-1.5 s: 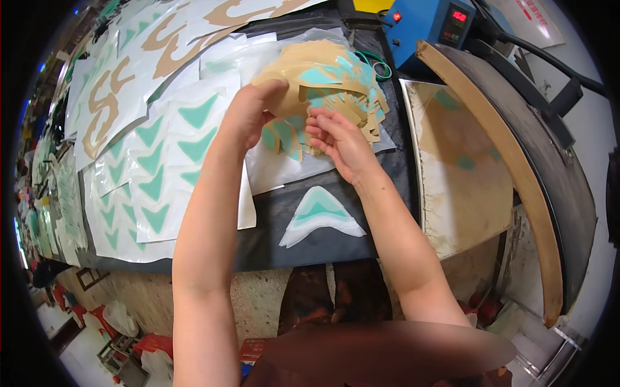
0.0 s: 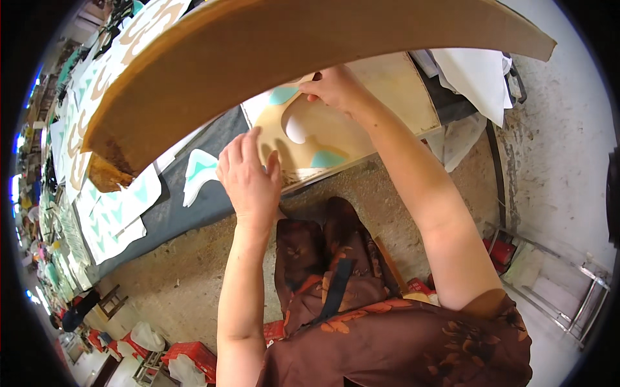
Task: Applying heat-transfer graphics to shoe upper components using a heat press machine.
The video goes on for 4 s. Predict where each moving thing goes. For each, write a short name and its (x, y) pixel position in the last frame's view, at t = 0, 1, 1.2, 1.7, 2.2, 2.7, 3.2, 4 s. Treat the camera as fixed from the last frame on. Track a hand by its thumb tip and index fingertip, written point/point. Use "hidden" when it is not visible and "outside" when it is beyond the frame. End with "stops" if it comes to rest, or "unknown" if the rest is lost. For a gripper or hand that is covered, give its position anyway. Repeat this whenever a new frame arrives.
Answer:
tan shoe upper with teal patches: (271, 131) (276, 133) (277, 133) (282, 131) stops
tan shoe upper with teal patches: hidden hidden hidden hidden hidden hidden (160, 97) (148, 93)
left hand: (273, 157)/(257, 131) (245, 158)/(237, 140) (284, 155)/(275, 131) (295, 150)/(282, 129) (296, 148)/(282, 129) (173, 173)/(165, 164) (158, 124)/(157, 122) (140, 103)/(150, 86)
right hand: (303, 87)/(302, 82) (361, 120)/(341, 109) (362, 152)/(339, 147) (371, 144)/(355, 137) (367, 141)/(352, 133) (355, 135)/(335, 128) (193, 182)/(186, 178) (165, 82)/(170, 71)

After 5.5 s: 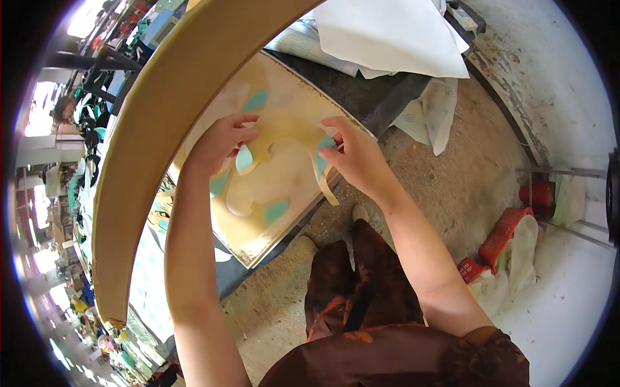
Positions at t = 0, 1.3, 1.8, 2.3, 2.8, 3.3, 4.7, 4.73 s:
tan shoe upper with teal patches: (288, 134) (297, 119) (292, 115) (298, 110) (302, 109) (299, 113) (303, 119) (303, 119)
left hand: (259, 132)/(263, 122) (252, 172)/(251, 158) (231, 177)/(231, 161) (241, 172)/(241, 160) (295, 189)/(292, 172) (274, 200)/(270, 185) (246, 247)/(241, 238) (247, 247)/(242, 237)
right hand: (325, 151)/(326, 131) (308, 214)/(297, 192) (307, 128)/(297, 114) (310, 126)/(306, 112) (313, 128)/(311, 114) (306, 137)/(304, 119) (312, 171)/(302, 159) (310, 172)/(300, 159)

